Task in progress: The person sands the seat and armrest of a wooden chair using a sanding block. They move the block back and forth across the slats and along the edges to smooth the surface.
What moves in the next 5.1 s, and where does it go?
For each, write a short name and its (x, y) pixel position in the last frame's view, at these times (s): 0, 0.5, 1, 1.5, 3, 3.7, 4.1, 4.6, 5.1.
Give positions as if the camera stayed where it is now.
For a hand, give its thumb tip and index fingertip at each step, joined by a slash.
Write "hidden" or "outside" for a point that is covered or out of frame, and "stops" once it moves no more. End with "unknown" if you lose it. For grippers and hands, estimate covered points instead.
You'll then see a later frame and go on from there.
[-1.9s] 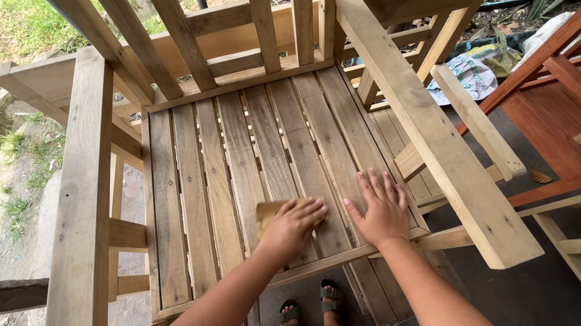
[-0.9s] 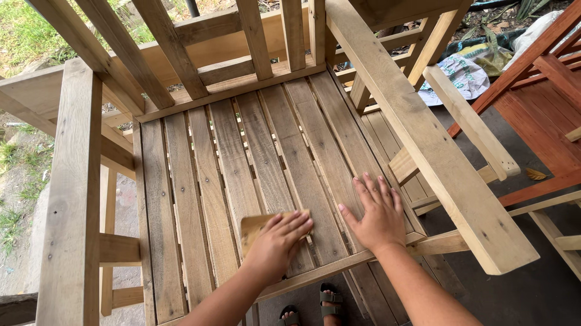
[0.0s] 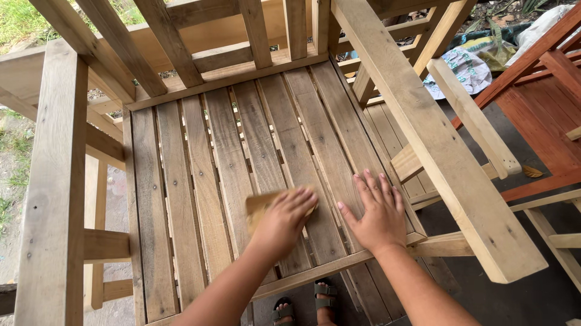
folded tan and black sandpaper: (271, 210) (284, 183) (290, 176) (284, 152) (256, 180) (259, 144) (252, 145) (255, 118) (240, 105)
left hand: (308, 215)/(316, 197) (323, 188)/(328, 172) (327, 176)/(331, 161) (323, 151)/(325, 137) (289, 181)/(294, 165) (294, 146)/(301, 134) (284, 147)/(292, 134) (288, 114)/(290, 103) (269, 100)/(274, 86)
right hand: (340, 204)/(356, 175) (339, 204)/(355, 174) (340, 203)/(355, 174) (338, 202)/(354, 171) (333, 170)/(349, 142) (317, 125)/(324, 102) stops

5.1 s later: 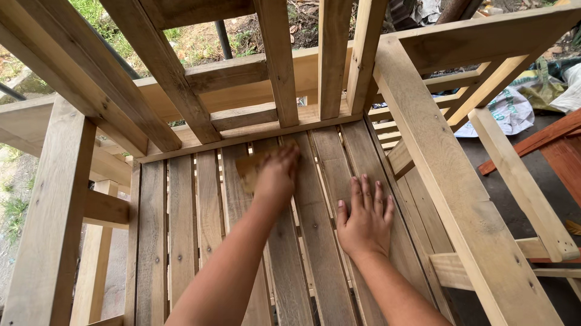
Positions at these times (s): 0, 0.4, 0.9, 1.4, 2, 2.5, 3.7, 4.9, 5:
folded tan and black sandpaper: (259, 169) (273, 163) (283, 188) (296, 147) (262, 164) (156, 185) (311, 184) (251, 157) (269, 183)
left hand: (291, 167)/(299, 150) (307, 162)/(311, 149) (322, 188)/(327, 173) (327, 148)/(339, 131) (294, 155)/(295, 146) (191, 174)/(195, 163) (294, 166)/(304, 161) (205, 208)/(187, 189) (205, 207)/(188, 187)
right hand: (343, 204)/(357, 177) (342, 203)/(357, 176) (343, 204)/(358, 177) (342, 203)/(358, 177) (344, 201)/(359, 174) (344, 200)/(358, 174) (345, 219)/(365, 174) (257, 185)/(243, 170) (273, 214)/(261, 197)

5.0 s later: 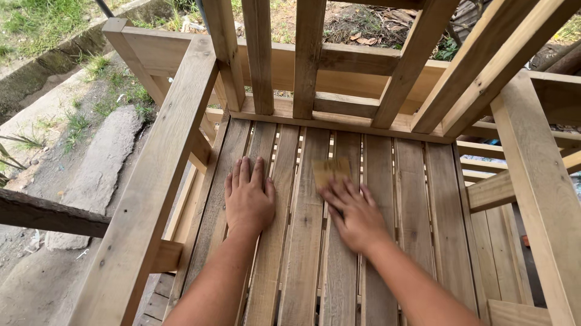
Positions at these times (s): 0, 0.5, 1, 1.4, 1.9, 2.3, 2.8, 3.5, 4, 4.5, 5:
folded tan and black sandpaper: (332, 178) (301, 167) (357, 265) (286, 174) (368, 290) (294, 204) (300, 307) (271, 293) outside outside outside
left hand: (268, 179)/(257, 156) (270, 180)/(259, 156) (268, 189)/(261, 163) (262, 206)/(259, 183) (263, 205)/(260, 182) (248, 278)/(245, 248) (237, 288)/(232, 263) (221, 290)/(228, 273) (223, 287)/(227, 272) (220, 286)/(224, 270) (226, 285)/(227, 271)
right hand: (329, 208)/(319, 189) (296, 193)/(286, 176) (356, 307)/(342, 278) (281, 201)/(274, 182) outside/(352, 303) (290, 239)/(279, 216) outside/(279, 322) outside/(259, 310) outside outside outside

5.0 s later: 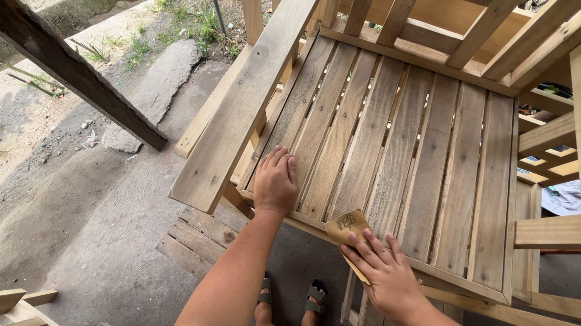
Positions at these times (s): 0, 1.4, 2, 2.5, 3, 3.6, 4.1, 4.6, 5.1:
folded tan and black sandpaper: (351, 235) (324, 174) (340, 156) (338, 163) (350, 182) (352, 168) (352, 181) (355, 200) (343, 210)
right hand: (356, 272)/(341, 243) (314, 206)/(307, 178) (334, 190)/(327, 168) (331, 196)/(326, 173) (341, 213)/(335, 186) (344, 199)/(339, 176) (339, 213)/(334, 184) (349, 237)/(340, 209) (340, 250)/(330, 221)

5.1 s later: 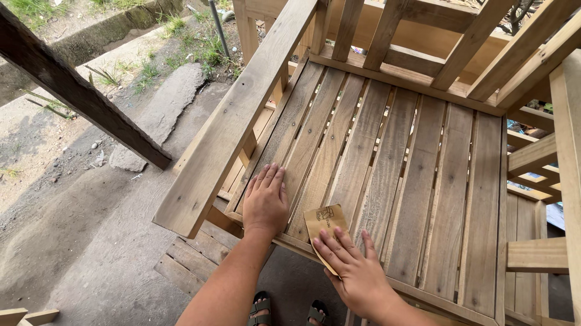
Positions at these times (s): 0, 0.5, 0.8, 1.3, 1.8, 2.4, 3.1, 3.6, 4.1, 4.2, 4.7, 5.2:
folded tan and black sandpaper: (328, 229) (335, 216) (321, 180) (342, 197) (352, 217) (357, 211) (367, 162) (331, 191) (323, 209) (332, 189) (315, 214) (313, 222)
left hand: (282, 184)/(280, 167) (282, 186)/(280, 168) (280, 187)/(279, 169) (281, 187)/(280, 168) (283, 186)/(281, 167) (285, 184)/(282, 166) (283, 188)/(281, 170) (283, 188)/(281, 169) (283, 188)/(281, 168) (283, 188)/(282, 167) (275, 189)/(268, 160) (276, 182)/(276, 168)
right hand: (325, 270)/(314, 240) (329, 252)/(321, 223) (312, 211)/(308, 188) (330, 226)/(326, 198) (342, 253)/(337, 222) (345, 244)/(342, 215) (354, 186)/(353, 163) (323, 219)/(320, 190) (302, 239)/(305, 201) (315, 216)/(320, 190) (306, 250)/(294, 222) (310, 261)/(297, 232)

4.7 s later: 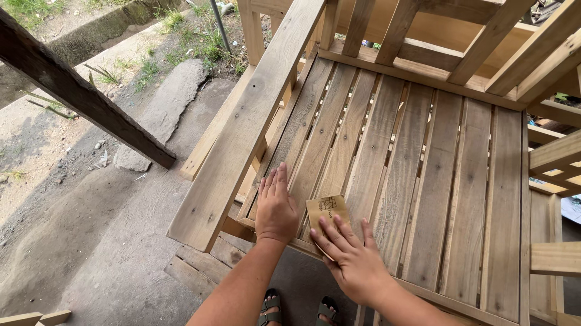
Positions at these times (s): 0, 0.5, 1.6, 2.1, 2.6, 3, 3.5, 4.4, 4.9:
folded tan and black sandpaper: (330, 218) (327, 226) (268, 208) (266, 206) (267, 200) (268, 193) (269, 193) (295, 215) (293, 218)
left hand: (288, 192)/(280, 162) (288, 185)/(288, 171) (226, 206)/(235, 199) stops
right hand: (321, 254)/(308, 226) (325, 265)/(311, 236) (273, 246)/(253, 222) (272, 240)/(252, 218) (271, 237)/(257, 216) (271, 224)/(264, 210) (269, 227)/(265, 209) (298, 250)/(279, 229) (294, 256)/(277, 232)

